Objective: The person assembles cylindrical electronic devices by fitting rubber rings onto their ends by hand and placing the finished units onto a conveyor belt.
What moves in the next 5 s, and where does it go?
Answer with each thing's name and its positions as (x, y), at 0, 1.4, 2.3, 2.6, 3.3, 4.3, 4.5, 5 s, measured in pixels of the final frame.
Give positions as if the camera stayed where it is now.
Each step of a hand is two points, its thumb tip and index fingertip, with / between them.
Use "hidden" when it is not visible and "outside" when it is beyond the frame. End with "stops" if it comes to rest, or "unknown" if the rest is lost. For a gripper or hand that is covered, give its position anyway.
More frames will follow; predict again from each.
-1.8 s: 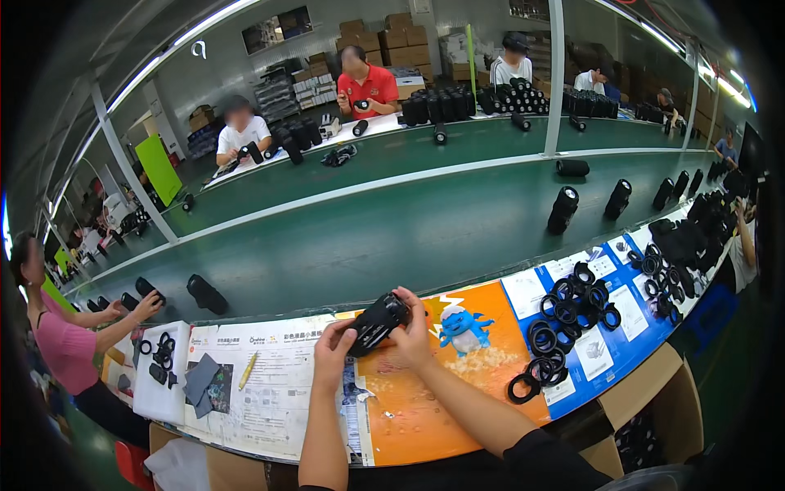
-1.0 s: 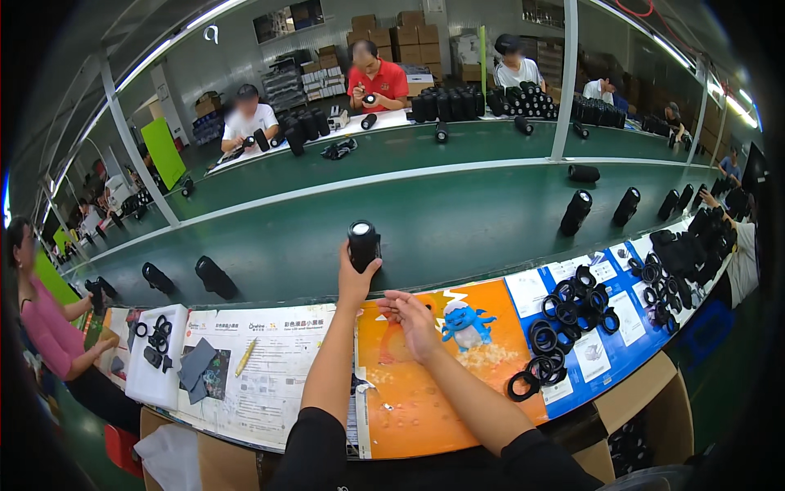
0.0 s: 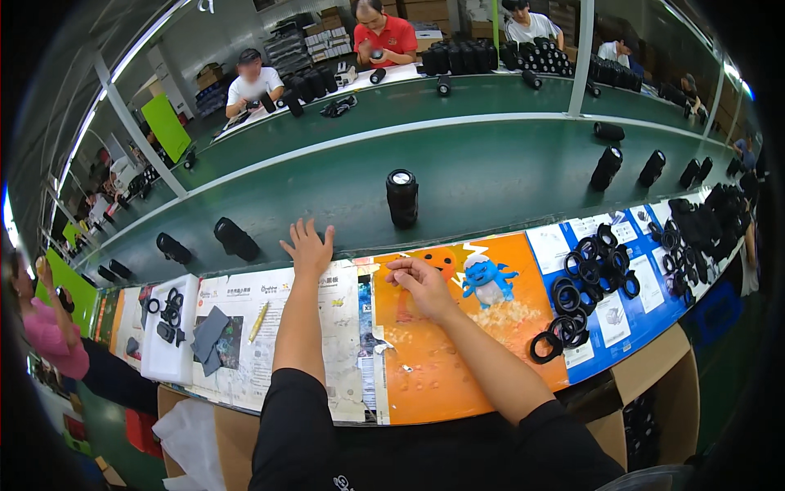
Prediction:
left hand: (329, 228)/(309, 219) (320, 236)/(318, 237) (322, 236)/(322, 238) (322, 237)/(321, 239) (320, 237)/(319, 237) (323, 237)/(322, 238) (322, 237)/(320, 239) (330, 238)/(327, 238)
right hand: (397, 273)/(389, 266) (395, 278)/(387, 275) (393, 282)/(387, 280) stops

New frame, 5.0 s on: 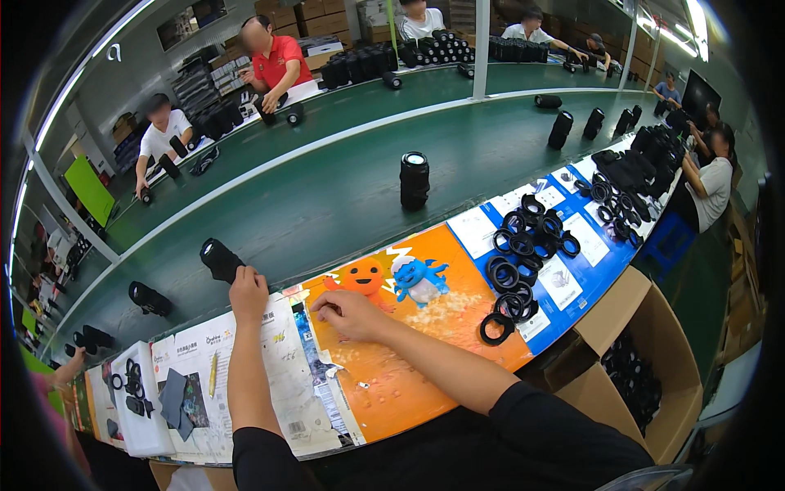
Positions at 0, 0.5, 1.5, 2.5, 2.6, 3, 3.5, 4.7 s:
black cylindrical speaker: (222, 260) (222, 260) (283, 293) (254, 314) (238, 318) (221, 324) (215, 329) (271, 330)
left hand: (257, 275)/(255, 276) (240, 232)/(230, 214) (274, 308)/(246, 277) (259, 312)/(264, 293) (262, 313)/(269, 288) (265, 326)/(272, 292) (271, 322)/(273, 289) (326, 321)/(308, 295)
right hand: (325, 310)/(317, 309) (325, 307)/(317, 306) (337, 277)/(305, 294) (305, 351)/(306, 311) (309, 354)/(309, 307) (309, 360)/(308, 324) (311, 354)/(315, 318) (522, 186)/(516, 182)

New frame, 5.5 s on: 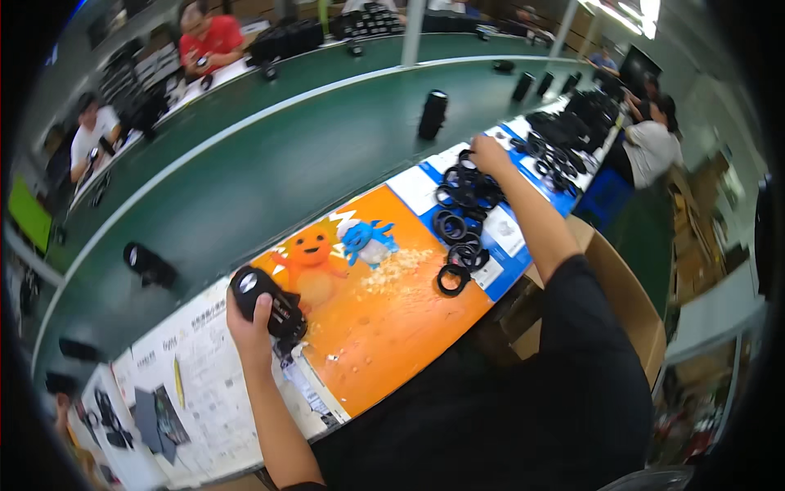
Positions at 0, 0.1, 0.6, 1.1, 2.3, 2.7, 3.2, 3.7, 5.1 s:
black cylindrical speaker: (270, 304) (269, 302) (267, 304) (282, 299) (291, 297) (292, 298) (279, 299) (292, 178) (338, 149)
black cylindrical speaker: (150, 265) (150, 265) (150, 265) (150, 265) (150, 265) (150, 265) (150, 265) (150, 265) (223, 309)
black rubber ring: (467, 158) (445, 145) (311, 272) (278, 252) (265, 279) (276, 284) (258, 289) (288, 161) hidden
left hand: (264, 292)/(245, 269) (252, 291)/(245, 267) (246, 288)/(247, 270) (288, 295)/(263, 273) (295, 299)/(270, 266) (299, 298)/(275, 270) (277, 297)/(259, 272) (213, 234)/(169, 232) (231, 312)/(232, 276)
right hand: (469, 156)/(475, 149) (444, 147)/(444, 136) (330, 280)/(319, 273) (290, 254)/(287, 250) (301, 285)/(263, 294) (273, 280)/(246, 283) (246, 253)/(238, 266) (279, 178)/(279, 146) (291, 341)/(276, 286)

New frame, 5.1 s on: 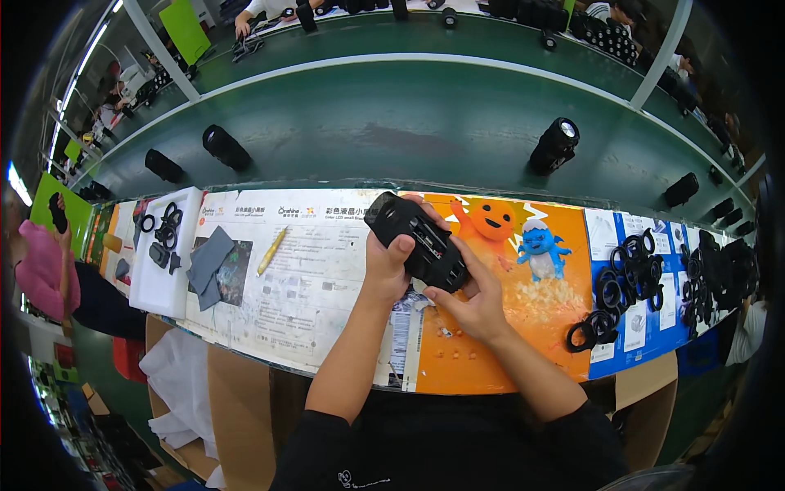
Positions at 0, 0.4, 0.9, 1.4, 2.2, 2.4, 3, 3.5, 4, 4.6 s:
black cylindrical speaker: (417, 242) (427, 243) (446, 250) (447, 252) (432, 260) (435, 261) (438, 269) (439, 271) (446, 275) (462, 188)
black rubber ring: hidden hidden hidden (609, 290) (508, 257) (508, 242) (461, 235) (459, 240) (461, 244) (508, 172)
left hand: (405, 239)/(418, 199) (406, 240)/(425, 202) (385, 222)/(417, 208) (405, 211)/(429, 212) (413, 219)/(439, 210) (444, 237)/(447, 219) (472, 268)/(463, 235) (470, 263)/(462, 229) (465, 265)/(460, 233) (434, 223)/(428, 214)
right hand: (427, 293)/(449, 235) (429, 293)/(447, 236) (422, 288)/(436, 235) (606, 283)/(613, 286) (514, 270)/(514, 255) (512, 256)/(512, 244) (480, 252)/(470, 238) (482, 259)/(449, 238) (439, 216)/(421, 227) (479, 169)/(500, 147)

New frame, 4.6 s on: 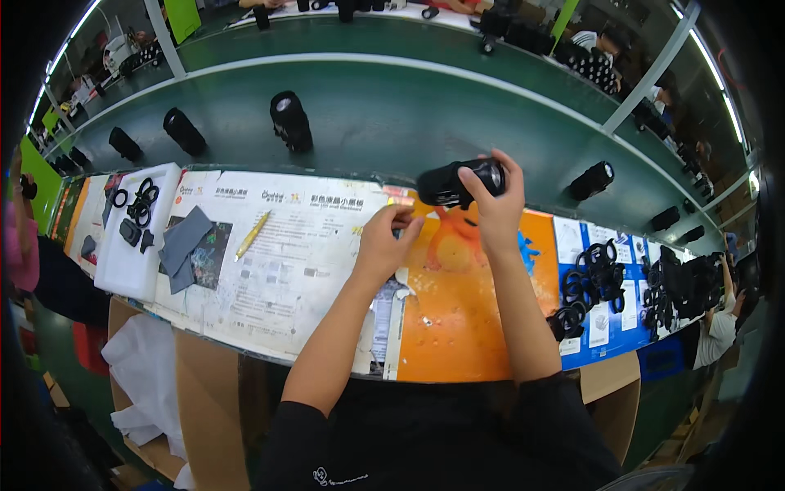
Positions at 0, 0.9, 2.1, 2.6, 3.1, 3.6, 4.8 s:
black cylindrical speaker: (461, 183) (570, 182) stops
black cylindrical speaker: (291, 122) (316, 123) (438, 218) (443, 219) (427, 230) (424, 227) (378, 242)
left hand: (418, 219)/(411, 211) (338, 129)/(300, 119) (387, 232)/(396, 193) (394, 233)/(409, 200) (419, 244)/(423, 208) (364, 198)/(384, 203) (422, 216)/(414, 201)
right hand: (467, 172)/(486, 154) (433, 252)/(434, 228) (407, 287)/(413, 234) (417, 284)/(411, 246) (420, 281)/(419, 241) (491, 275)/(490, 246) (449, 269)/(448, 242)

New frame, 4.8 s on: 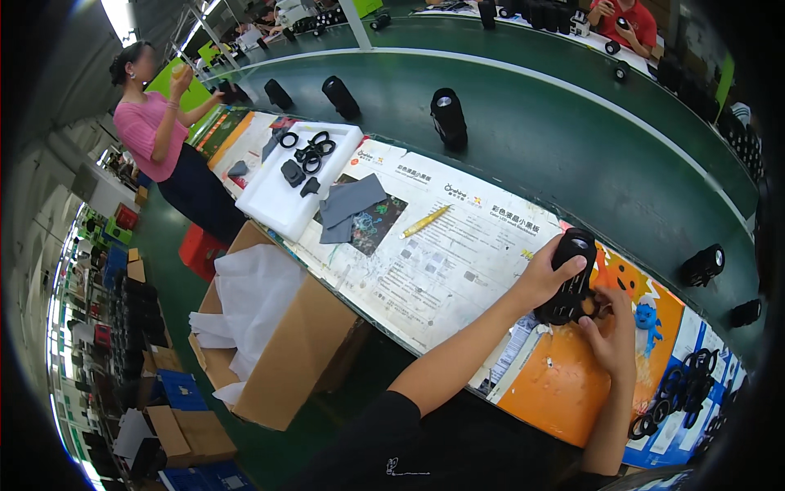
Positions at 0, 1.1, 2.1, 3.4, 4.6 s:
black cylindrical speaker: (567, 276) (583, 290) (580, 300) (631, 200) (653, 213)
black cylindrical speaker: (449, 119) (449, 119) (449, 119) (449, 119) (551, 235)
black rubber ring: (595, 304) (601, 272) (589, 285) (647, 189) hidden
left hand: (587, 260)/(582, 243) (598, 311)/(595, 266) (602, 305)/(601, 267) (568, 252)/(569, 249) (527, 201)/(552, 208)
right hand: (587, 319)/(597, 293) (610, 289)/(608, 279) (597, 233)/(583, 243) (636, 192)/(654, 172) (558, 218)/(558, 199)

